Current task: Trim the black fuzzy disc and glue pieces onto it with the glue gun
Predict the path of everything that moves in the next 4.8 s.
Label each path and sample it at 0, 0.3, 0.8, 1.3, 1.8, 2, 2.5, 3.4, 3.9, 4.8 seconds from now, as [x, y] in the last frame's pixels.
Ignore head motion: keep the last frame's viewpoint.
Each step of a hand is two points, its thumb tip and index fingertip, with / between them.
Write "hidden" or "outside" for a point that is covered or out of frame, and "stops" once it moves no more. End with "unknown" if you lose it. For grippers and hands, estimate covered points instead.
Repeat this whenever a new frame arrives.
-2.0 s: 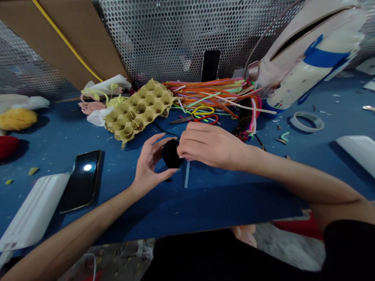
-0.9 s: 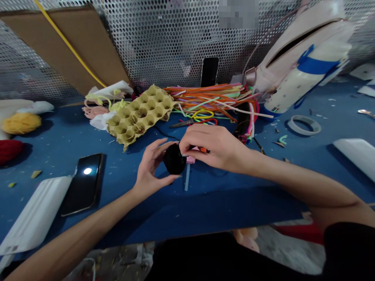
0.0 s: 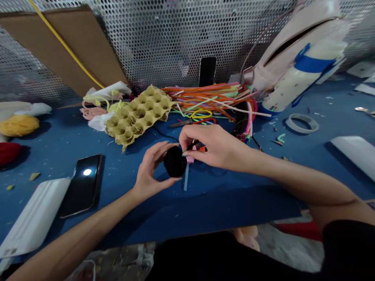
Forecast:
black fuzzy disc: [175, 162] [176, 162] [178, 165] [179, 166] [180, 168] stops
left hand: [181, 179]/[166, 143] [180, 180]/[168, 145] [179, 181]/[169, 148] [178, 182]/[170, 150] [178, 182]/[172, 152] [179, 183]/[173, 152] [177, 181]/[174, 153] [180, 183]/[181, 156] [180, 180]/[187, 158] [179, 177]/[185, 161]

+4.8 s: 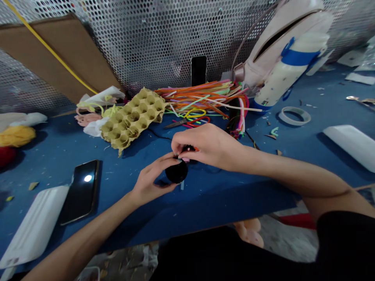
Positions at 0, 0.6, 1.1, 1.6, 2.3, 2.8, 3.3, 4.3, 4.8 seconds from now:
black fuzzy disc: [176, 169] [175, 168] [169, 161] [166, 158] stops
left hand: [175, 177]/[180, 161] [175, 176]/[179, 160] [174, 171]/[170, 148] [173, 169]/[166, 145] stops
right hand: [185, 152]/[181, 157] [184, 148]/[183, 154] [172, 157]/[174, 157] [171, 152]/[176, 155] [179, 144]/[177, 148] [176, 152]/[182, 153] [173, 154]/[173, 151] [176, 152]/[182, 154] [171, 150]/[184, 152]

